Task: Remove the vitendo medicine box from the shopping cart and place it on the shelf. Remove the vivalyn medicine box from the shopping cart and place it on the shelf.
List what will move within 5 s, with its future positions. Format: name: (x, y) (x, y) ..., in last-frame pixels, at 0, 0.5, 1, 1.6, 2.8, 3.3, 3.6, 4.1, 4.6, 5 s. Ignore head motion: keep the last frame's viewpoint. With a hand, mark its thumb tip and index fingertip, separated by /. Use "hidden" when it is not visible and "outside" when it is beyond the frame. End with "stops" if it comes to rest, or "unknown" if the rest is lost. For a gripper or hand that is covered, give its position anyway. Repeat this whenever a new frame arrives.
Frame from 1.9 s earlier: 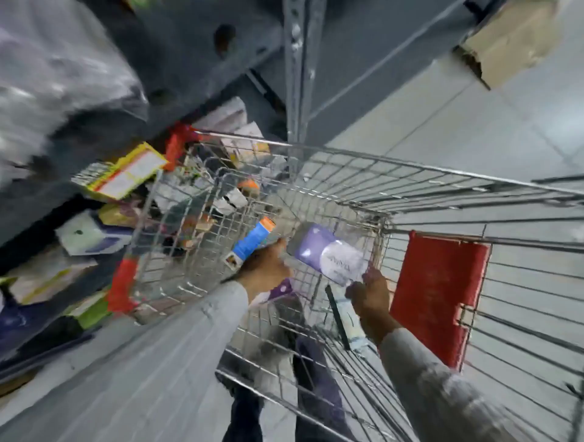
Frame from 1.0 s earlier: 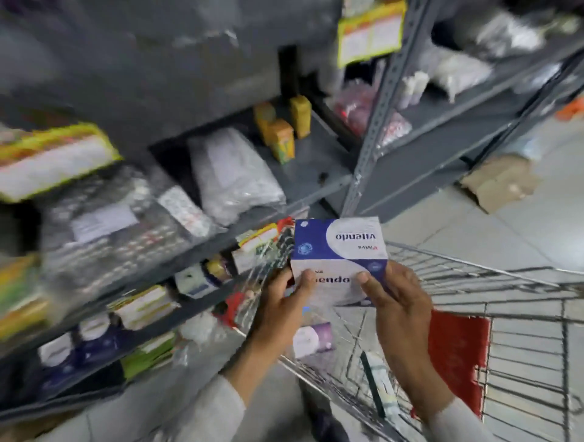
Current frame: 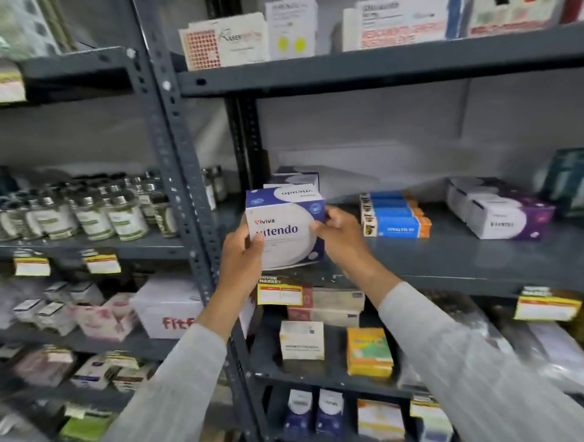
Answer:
white and indigo Vitendo box: (286, 226) (285, 224) (264, 226) stops
blue and orange Vivalyn box: outside outside outside outside outside (505, 239) (410, 243) (404, 245) stops
left hand: (260, 235)/(267, 220) (260, 236)/(257, 214) (469, 316)/(475, 303) outside outside (400, 256)/(377, 248) (381, 255)/(357, 247) (377, 252)/(362, 238) outside/(580, 441) outside
right hand: (313, 224)/(309, 215) (308, 219)/(311, 208) (545, 321)/(537, 310) outside outside (552, 255)/(536, 238) (439, 247)/(428, 228) (463, 246)/(446, 228) outside outside

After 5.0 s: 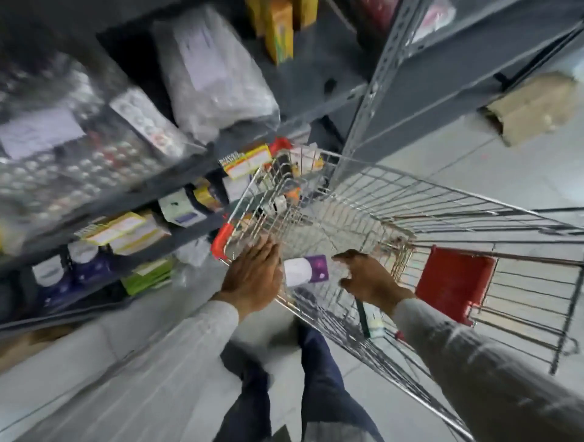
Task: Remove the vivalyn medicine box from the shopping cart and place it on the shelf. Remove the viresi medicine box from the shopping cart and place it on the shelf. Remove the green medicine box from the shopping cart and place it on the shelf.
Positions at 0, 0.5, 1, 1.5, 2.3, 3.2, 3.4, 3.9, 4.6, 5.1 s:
white and purple Viresi box: (306, 270) (303, 270) (312, 248) hidden hidden hidden hidden hidden hidden hidden
green and white medicine box: (370, 317) (370, 317) (370, 317) (370, 317) (370, 317) (370, 317) (368, 307) (357, 289) hidden hidden
left hand: (279, 264)/(276, 242) (273, 267)/(279, 242) (271, 246)/(271, 219) unknown
right hand: (343, 283)/(334, 257) (317, 283)/(315, 249) (330, 270)/(327, 228) unknown

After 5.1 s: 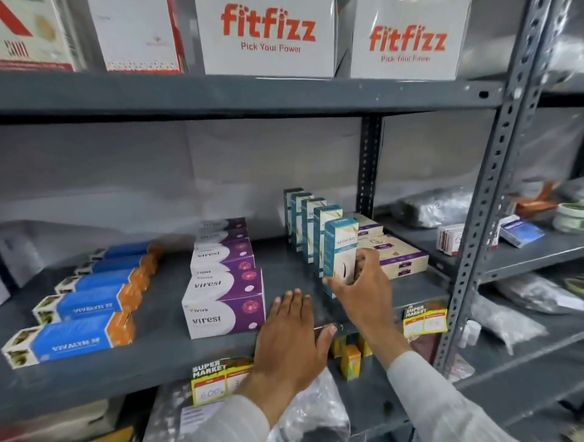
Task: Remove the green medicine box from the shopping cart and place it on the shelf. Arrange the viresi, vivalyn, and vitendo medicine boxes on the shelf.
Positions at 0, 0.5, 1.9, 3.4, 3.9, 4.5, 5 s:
white and purple Viresi box: (224, 303) (224, 303) (224, 304) (216, 306) (219, 300) (233, 292) (254, 287)
left hand: (333, 324)/(305, 290) (335, 323)/(307, 289) (180, 349)/(174, 321) (37, 401)/(41, 368) outside outside outside
right hand: (323, 279)/(352, 257) (322, 292)/(357, 252) (237, 312)/(262, 265) (238, 288)/(253, 255) (180, 316)/(240, 271) (174, 324)/(241, 276) (86, 333)/(91, 299)

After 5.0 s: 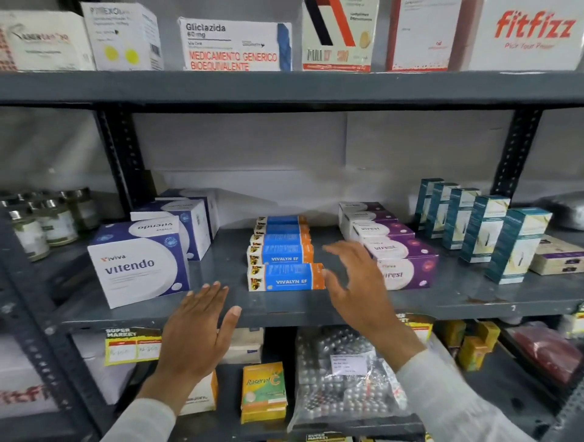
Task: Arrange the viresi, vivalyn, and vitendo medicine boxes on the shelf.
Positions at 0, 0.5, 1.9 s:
white and indigo Vitendo box: (140, 262) (140, 262) (155, 256)
blue and orange Vivalyn box: (287, 277) (277, 275) (262, 273)
left hand: (235, 308)/(223, 290) (235, 308)/(225, 289) (60, 255)/(108, 259)
right hand: (327, 270)/(329, 246) (302, 282)/(298, 265) (158, 290)/(172, 246)

